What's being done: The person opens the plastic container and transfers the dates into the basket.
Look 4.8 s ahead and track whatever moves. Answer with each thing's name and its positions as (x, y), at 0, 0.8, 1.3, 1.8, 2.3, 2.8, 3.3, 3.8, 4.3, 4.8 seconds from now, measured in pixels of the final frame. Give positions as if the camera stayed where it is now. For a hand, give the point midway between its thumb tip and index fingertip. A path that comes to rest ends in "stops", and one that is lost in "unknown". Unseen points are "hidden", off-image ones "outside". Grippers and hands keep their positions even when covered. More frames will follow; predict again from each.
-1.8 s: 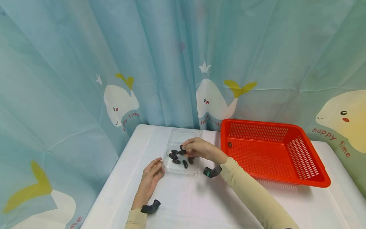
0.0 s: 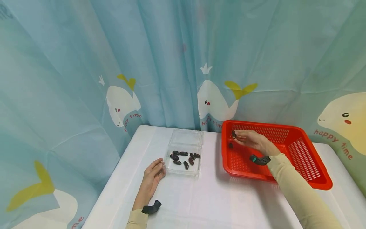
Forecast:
dark date: (234, 134) (237, 144) stops
right hand: (236, 133) (239, 143) (240, 146) (240, 147) (239, 142) (237, 134) (228, 134) (210, 146) (197, 149) (191, 151)

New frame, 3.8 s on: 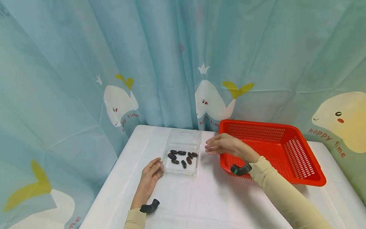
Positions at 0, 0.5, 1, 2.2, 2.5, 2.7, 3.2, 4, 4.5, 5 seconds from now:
dark date: (194, 155) (194, 155) (194, 155) hidden hidden hidden hidden hidden (180, 152) (182, 147)
right hand: (208, 145) (195, 148) (189, 150) (183, 157) (182, 158) (182, 159) (183, 159) (182, 158) (181, 156) (182, 149)

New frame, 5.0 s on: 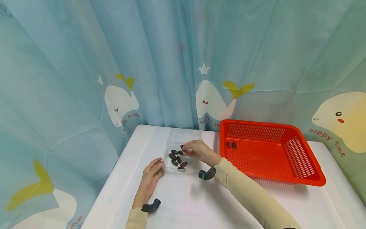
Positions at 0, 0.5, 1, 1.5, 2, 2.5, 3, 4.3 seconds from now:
dark date: (182, 147) (193, 143) (210, 140) (226, 140) (243, 140) (249, 141) (244, 143) (241, 146)
right hand: (183, 149) (194, 143) (211, 141) (227, 140) (244, 139) (249, 141) (244, 142) (242, 144)

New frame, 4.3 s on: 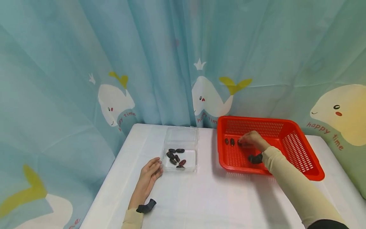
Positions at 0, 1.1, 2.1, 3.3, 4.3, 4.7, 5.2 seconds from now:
right hand: (240, 141) (240, 136) (203, 141) (183, 163) (180, 164) stops

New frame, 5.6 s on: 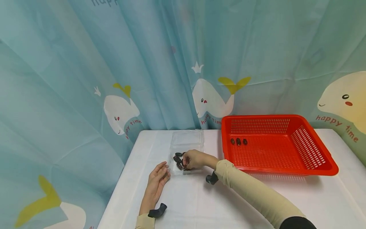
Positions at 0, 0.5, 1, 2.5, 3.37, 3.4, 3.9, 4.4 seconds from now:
reddish-brown date: (185, 165) (184, 164) (185, 158) (230, 130) (249, 136) (249, 136) (250, 140) (250, 141)
right hand: (187, 167) (187, 164) (187, 159) (231, 128) (251, 135) (251, 135) (252, 140) unknown

